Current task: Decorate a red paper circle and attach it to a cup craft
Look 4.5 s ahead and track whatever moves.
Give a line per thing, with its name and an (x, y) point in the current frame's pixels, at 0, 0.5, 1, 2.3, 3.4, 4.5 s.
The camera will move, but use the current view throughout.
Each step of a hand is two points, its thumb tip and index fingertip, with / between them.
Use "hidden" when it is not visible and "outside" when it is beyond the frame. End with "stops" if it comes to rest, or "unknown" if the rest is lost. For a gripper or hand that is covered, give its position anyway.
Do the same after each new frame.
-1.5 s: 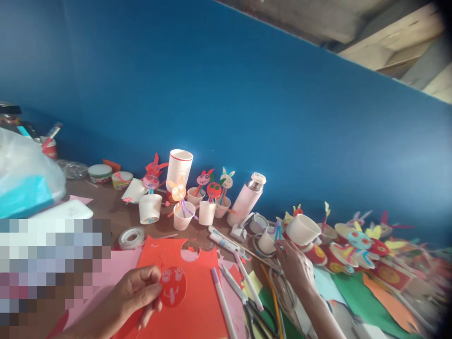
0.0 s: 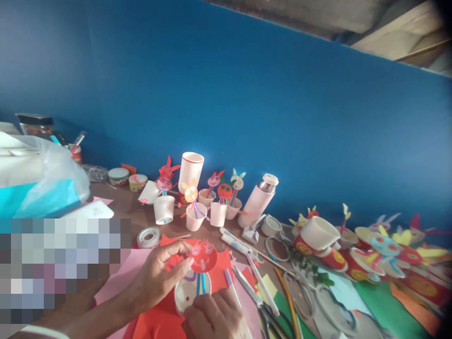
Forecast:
white paper cup with blue straws: (191, 293) (187, 301) stops
left hand: (193, 258)/(187, 265) (192, 258)/(185, 269) (196, 257)/(189, 268) (202, 262)/(200, 269) (204, 265)/(195, 272) (204, 262)/(199, 269)
right hand: (201, 306)/(191, 317) (218, 258)/(211, 256) (206, 260)/(204, 273) (206, 264)/(203, 277) (206, 265)/(210, 280) (204, 267)/(204, 280)

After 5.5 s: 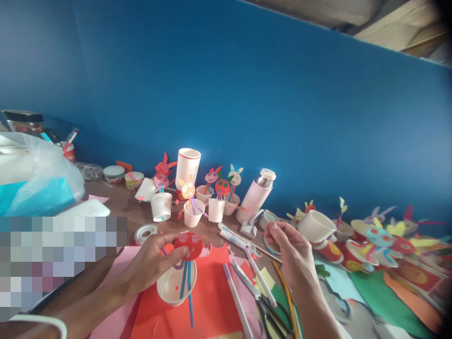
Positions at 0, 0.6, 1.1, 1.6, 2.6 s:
red paper circle with drawn face: (188, 246) (186, 242) (185, 241) (192, 253) (204, 248)
left hand: (189, 245)/(192, 246) (188, 242)/(191, 238) (186, 242)/(190, 239) (193, 252)/(195, 249) (195, 253)/(191, 262)
right hand: (271, 222)/(265, 233) (267, 226)/(261, 232) (259, 274)/(255, 281) (249, 282)/(243, 285) (219, 252)/(219, 263)

